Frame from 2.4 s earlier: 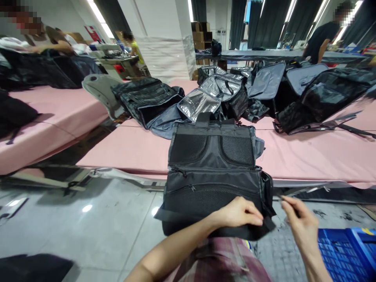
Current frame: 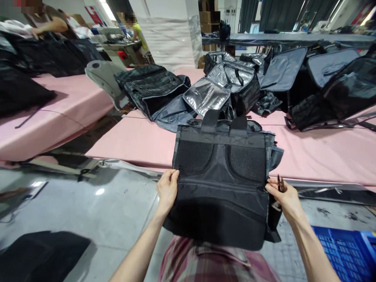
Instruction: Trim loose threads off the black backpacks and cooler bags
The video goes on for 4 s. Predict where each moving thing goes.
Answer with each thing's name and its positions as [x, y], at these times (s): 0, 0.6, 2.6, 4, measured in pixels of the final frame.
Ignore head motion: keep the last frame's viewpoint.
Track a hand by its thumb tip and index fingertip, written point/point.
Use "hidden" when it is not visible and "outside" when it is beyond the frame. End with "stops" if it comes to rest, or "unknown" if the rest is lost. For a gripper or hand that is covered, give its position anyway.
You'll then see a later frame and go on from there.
black foil-lined cooler backpack: [222, 182] [221, 182] [223, 136] [226, 137]
small black thread snips: [281, 185] [269, 188] [264, 131] [323, 148]
left hand: [176, 172]/[177, 175] [177, 172]/[178, 174] [227, 154]/[232, 137] [277, 118]/[265, 127]
right hand: [263, 184]/[266, 182] [261, 188]/[263, 189] [271, 131]/[265, 127] [324, 149]/[324, 145]

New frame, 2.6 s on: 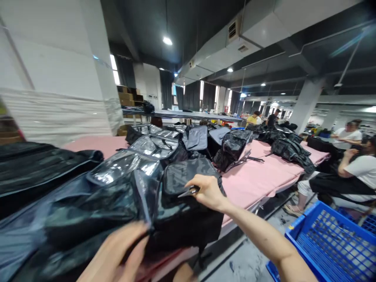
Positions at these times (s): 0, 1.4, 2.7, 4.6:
black foil-lined cooler backpack: [153, 211] [158, 209] [154, 211] [154, 268]
small black thread snips: [189, 190] [223, 188] [212, 191] [244, 221]
left hand: [158, 229]/[161, 209] [196, 177]/[192, 185] [196, 178]/[192, 185] outside
right hand: [194, 189]/[188, 187] [223, 188]/[224, 185] [210, 191]/[211, 188] [234, 224]/[231, 221]

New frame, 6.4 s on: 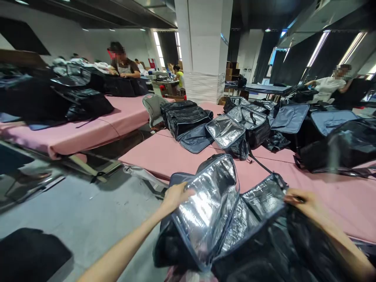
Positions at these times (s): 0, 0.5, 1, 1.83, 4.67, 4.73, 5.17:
black foil-lined cooler backpack: [235, 227] [244, 208] [253, 187] [255, 179] hidden hidden hidden
small black thread snips: hidden hidden [239, 197] [228, 203] hidden hidden hidden

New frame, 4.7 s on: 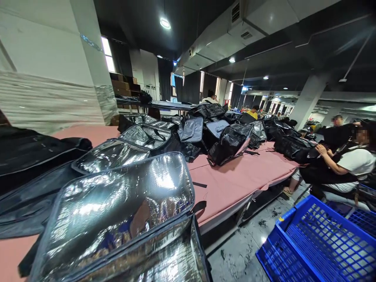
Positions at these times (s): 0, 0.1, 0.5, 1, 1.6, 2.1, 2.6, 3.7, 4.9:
black foil-lined cooler backpack: hidden hidden hidden [125, 280] [156, 251] [160, 250] [155, 251] [158, 252] [143, 264]
small black thread snips: hidden hidden hidden outside outside outside outside hidden [161, 223]

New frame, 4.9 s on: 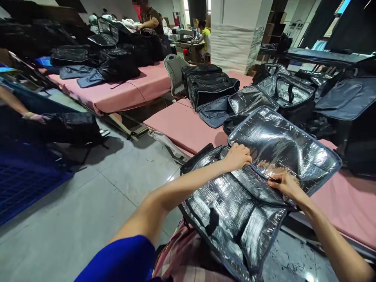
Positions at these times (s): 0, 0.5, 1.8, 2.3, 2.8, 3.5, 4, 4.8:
black foil-lined cooler backpack: [253, 192] [253, 190] [251, 191] [246, 191] stops
small black thread snips: [273, 179] [261, 170] [261, 175] [257, 173] [254, 171] [275, 172] [266, 175] [264, 174]
left hand: [252, 165]/[248, 165] [251, 162]/[248, 164] [252, 176]/[250, 171] [247, 164]/[248, 166] [246, 164]/[247, 167] [246, 164]/[246, 167] [248, 166]/[248, 167] [249, 165]/[248, 168]
right hand: [267, 183]/[271, 189] [257, 172]/[259, 176] [266, 177]/[266, 173] [260, 176]/[261, 172] [256, 173]/[258, 170] [270, 173]/[269, 169] [267, 177]/[264, 173] [263, 172]/[262, 170]

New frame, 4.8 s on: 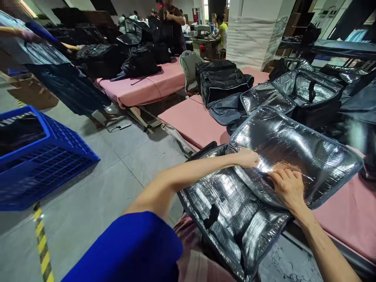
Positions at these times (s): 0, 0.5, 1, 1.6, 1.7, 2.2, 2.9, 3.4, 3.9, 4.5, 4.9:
small black thread snips: [270, 176] [277, 184] [277, 186] [271, 183] [269, 188] [268, 191] [259, 180] [270, 192] [272, 193] [271, 191] [261, 181]
left hand: [255, 165]/[254, 168] [266, 181]/[260, 180] [264, 184]/[264, 187] [249, 169]/[250, 167] [245, 171]/[247, 171] [252, 177]/[248, 179] [253, 175]/[251, 178] [257, 180]/[255, 182] [258, 178]/[257, 178] stops
right hand: [269, 174]/[269, 172] [283, 186]/[280, 180] [284, 189]/[276, 184] [270, 184]/[270, 181] [267, 189]/[267, 186] [267, 193]/[267, 190] [264, 185]/[263, 183] [272, 194]/[272, 192] [277, 195]/[275, 191] [274, 193]/[272, 192] [266, 185]/[264, 183]

